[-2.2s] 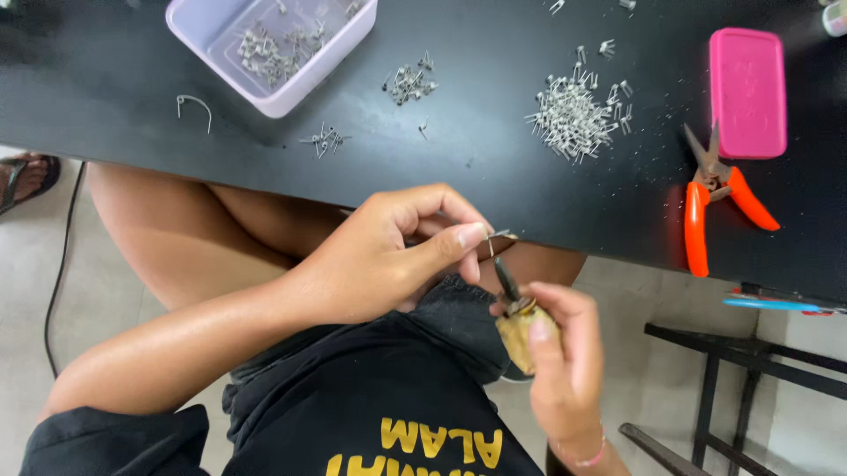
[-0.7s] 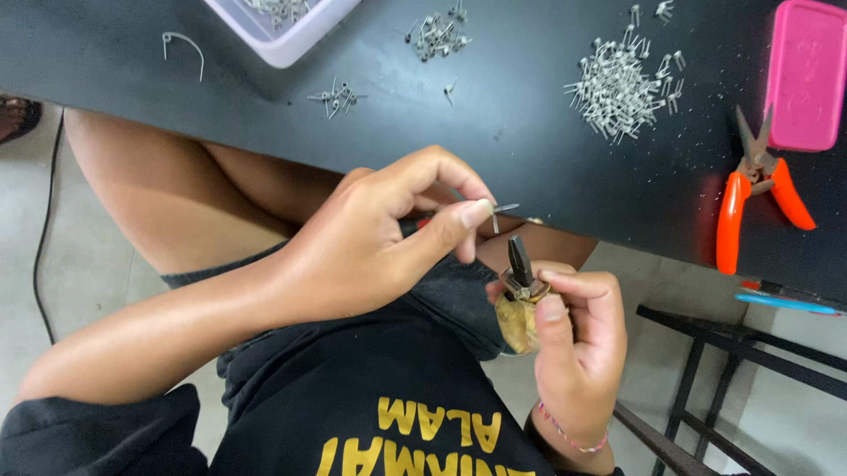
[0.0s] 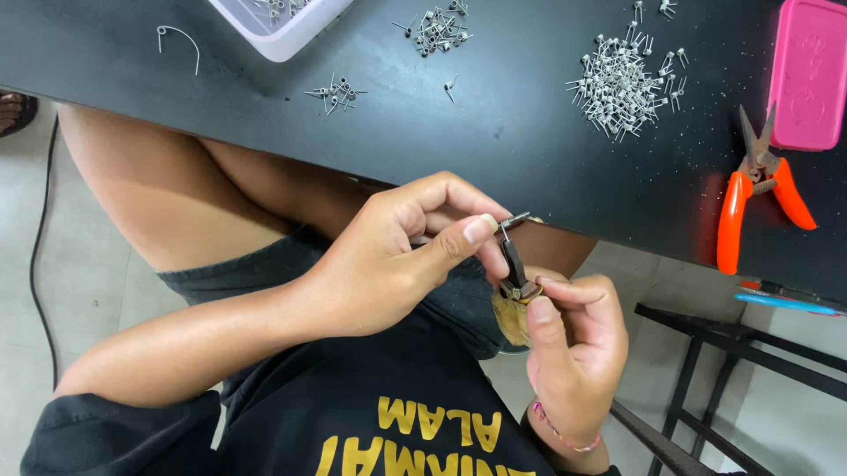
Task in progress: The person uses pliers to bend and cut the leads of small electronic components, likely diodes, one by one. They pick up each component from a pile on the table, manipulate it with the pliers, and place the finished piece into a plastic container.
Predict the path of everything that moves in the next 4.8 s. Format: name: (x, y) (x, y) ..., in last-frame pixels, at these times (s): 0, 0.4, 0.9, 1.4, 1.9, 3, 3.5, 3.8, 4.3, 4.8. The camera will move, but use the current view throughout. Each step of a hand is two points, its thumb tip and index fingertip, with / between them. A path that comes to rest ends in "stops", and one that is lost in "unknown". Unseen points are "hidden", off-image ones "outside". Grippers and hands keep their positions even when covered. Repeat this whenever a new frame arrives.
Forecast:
yellow-handled pliers: (520, 294) (518, 292) (526, 297) (530, 304) stops
small red and black screwdriver: (463, 233) (463, 233) (480, 214) (489, 220) (479, 220) (467, 242) (482, 250) (468, 248) (472, 247) (474, 251)
small wire coil with leads: (503, 226) (503, 227) (504, 210) (513, 217) (502, 217) (506, 245) (514, 249) stops
left hand: (489, 226)/(503, 229) (485, 225)/(501, 229) (495, 218)/(498, 195) (511, 229)/(510, 194) (452, 197)/(500, 206) (499, 261)/(504, 227) (503, 270)/(503, 246) (500, 265)/(512, 226) (501, 268)/(501, 220) (485, 239)/(512, 249)
right hand: (539, 305)/(548, 295) (533, 305)/(544, 300) (527, 309)/(547, 311) (530, 314)/(550, 322) (529, 314)/(550, 322) (533, 321)/(554, 323) stops

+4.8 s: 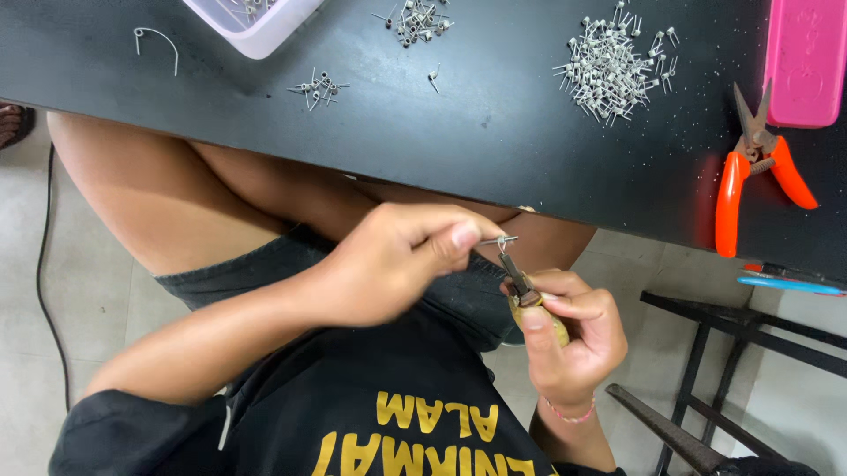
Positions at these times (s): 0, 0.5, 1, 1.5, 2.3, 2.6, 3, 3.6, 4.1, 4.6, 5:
yellow-handled pliers: (528, 299) (529, 298) (527, 295) (534, 311) (534, 327) (545, 326) (537, 334) (535, 352) (528, 342) (532, 333) (529, 323)
small red and black screwdriver: (463, 243) (474, 239) (465, 243) (453, 241) (468, 269) (461, 282) (479, 296) (468, 302) (466, 305) (443, 299) (416, 298)
small wire coil with leads: (502, 242) (510, 238) (501, 236) (514, 247) (518, 265) (527, 293) (500, 310) (481, 313) (474, 315) (479, 310) (471, 332)
left hand: (473, 231)/(503, 241) (499, 252)/(503, 223) (481, 228)/(515, 223) (509, 243)/(505, 242) (503, 257)/(497, 258) (508, 310)/(515, 288) (490, 300)/(487, 292) (471, 302)/(469, 305) (465, 300)/(470, 307) (467, 297)/(469, 308) (469, 324)/(463, 331)
right hand: (530, 310)/(550, 311) (531, 311)/(551, 309) (530, 306)/(549, 305) (536, 323)/(558, 326) (551, 341)/(564, 335) (574, 334)/(578, 323) (560, 341)/(564, 321) (548, 373)/(556, 353) (527, 363)/(550, 351) (540, 348)/(560, 336) (543, 336)/(555, 329)

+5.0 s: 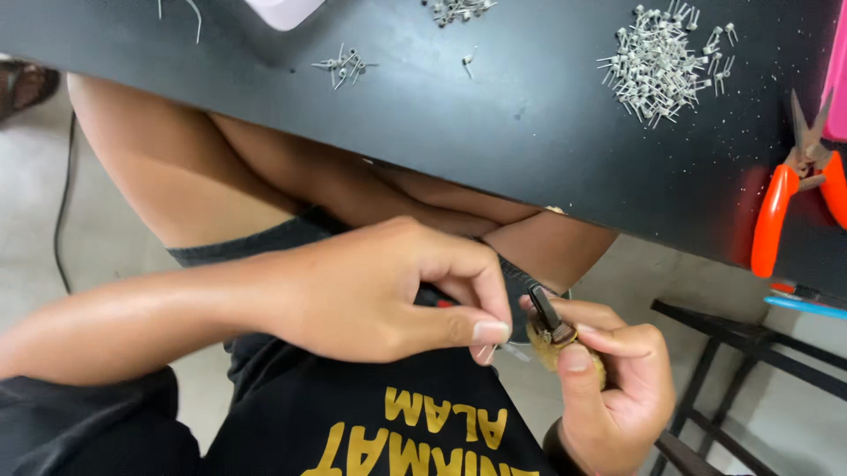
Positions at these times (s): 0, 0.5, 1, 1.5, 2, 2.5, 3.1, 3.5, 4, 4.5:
yellow-handled pliers: (557, 336) (527, 326) (534, 322) (526, 326) (542, 327) (541, 343) (557, 440) (558, 448) (572, 415) (565, 412)
small red and black screwdriver: (443, 304) (449, 246) (464, 239) (464, 245) (465, 253) (452, 266) (449, 309) (458, 294) (462, 301) (465, 303)
small wire coil with leads: (502, 346) (520, 267) (526, 252) (538, 252) (538, 257) (527, 284) (512, 337) (504, 363) (514, 367) hidden
left hand: (500, 338)/(491, 343) (518, 265)/(510, 277) (518, 244)/(509, 256) (537, 240)/(530, 258) (536, 254)/(525, 262) (520, 279)/(509, 288) (477, 374)/(496, 340) (469, 360)/(469, 330) (498, 361)/(519, 354) (490, 362)/(521, 364)
right hand: (573, 352)/(584, 344) (547, 351)/(563, 339) (543, 347)/(567, 335) (540, 352)/(567, 338) (555, 351)/(582, 338) (564, 363)/(579, 346) (498, 424)/(573, 424) (513, 391)/(575, 432) (529, 392)/(592, 388) (512, 386)/(567, 381)

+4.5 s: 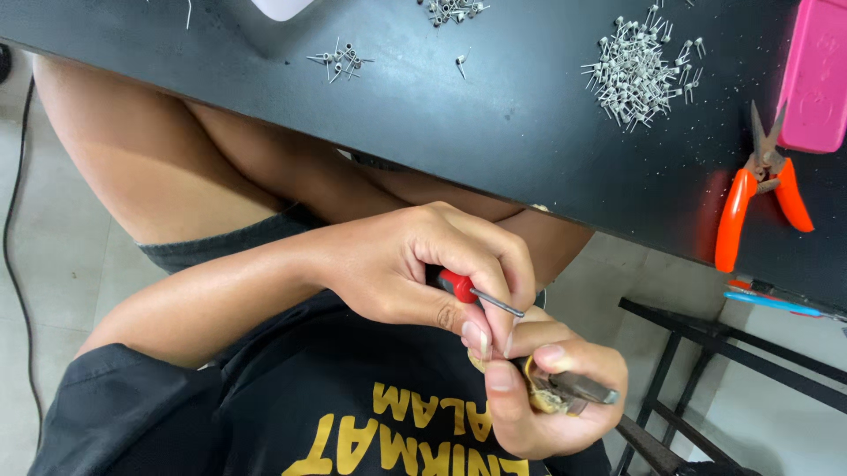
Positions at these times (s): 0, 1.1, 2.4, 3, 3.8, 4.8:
yellow-handled pliers: (549, 389) (551, 355) (524, 344) (516, 334) (443, 285) (458, 304)
small red and black screwdriver: (458, 284) (455, 275) (486, 228) (483, 218) (484, 131) (397, 248)
small wire coil with leads: hidden hidden (520, 287) (517, 278) (482, 153) (484, 124)
left hand: (483, 339)/(510, 342) (485, 335)/(492, 333) (526, 275)/(528, 281) (523, 262)/(521, 267) (484, 130)/(465, 137) (434, 267)/(453, 255)
right hand: (499, 368)/(552, 359) (493, 348)/(530, 324) (548, 360)/(549, 345) (541, 352)/(542, 337) (441, 300)/(450, 297) (514, 132)/(503, 125)

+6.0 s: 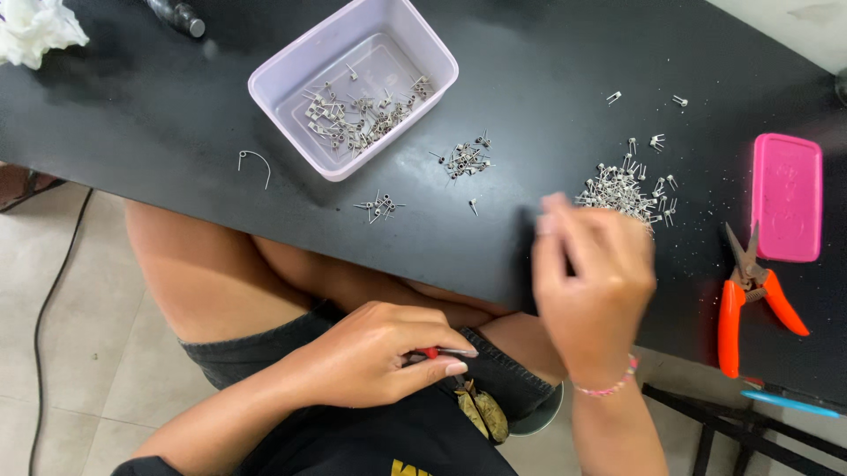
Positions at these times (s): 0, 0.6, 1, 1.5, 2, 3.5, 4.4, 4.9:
yellow-handled pliers: (474, 402) (474, 402) (474, 402) (474, 402) (474, 402) (514, 405) (545, 384) (538, 386)
small red and black screwdriver: (427, 353) (414, 322) (455, 355) (482, 366) (493, 381) (501, 334) (493, 323) (489, 315)
small wire coil with leads: hidden hidden (505, 350) (527, 364) (552, 392) (541, 340) (533, 320) (519, 308)
left hand: (460, 370)/(473, 355) (470, 334)/(462, 303) (497, 353)/(501, 347) (521, 362)/(524, 363) (516, 386)/(526, 384) (536, 334)/(537, 336) (527, 321)/(535, 327) (499, 313)/(532, 304)
right hand: (558, 218)/(546, 203) (488, 279)/(485, 286) (513, 364)/(521, 359) (530, 373)/(521, 363) (556, 394)/(550, 383) (528, 416)/(517, 377) (548, 395)/(567, 397) (548, 399)/(560, 396)

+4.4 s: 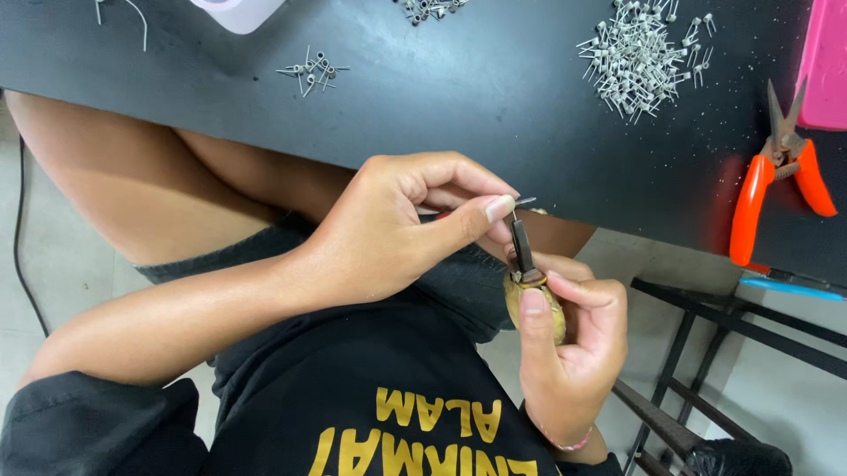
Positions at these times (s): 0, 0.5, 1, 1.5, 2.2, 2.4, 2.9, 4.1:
yellow-handled pliers: (528, 282) (518, 283) (522, 301) (527, 295) (528, 290) (530, 289) (529, 299) (534, 306)
small red and black screwdriver: (461, 213) (456, 204) (446, 237) (461, 235) (471, 236) (473, 237) (473, 239) (490, 226)
small wire coil with leads: (513, 208) (496, 194) (502, 225) (511, 222) (515, 224) (517, 228) (518, 228) (522, 220)
left hand: (502, 206)/(513, 214) (469, 200)/(510, 185) (479, 234)/(499, 230) (490, 230)/(513, 225) (487, 226)/(516, 224) (492, 231)/(521, 226) (497, 230)/(518, 232) (513, 225)/(518, 208)
right hand: (530, 293)/(551, 293) (528, 297)/(544, 293) (545, 311)/(559, 295) (543, 310)/(558, 305) (534, 309)/(553, 305) (535, 307)/(556, 302) (545, 314)/(558, 303) (531, 318)/(553, 324)

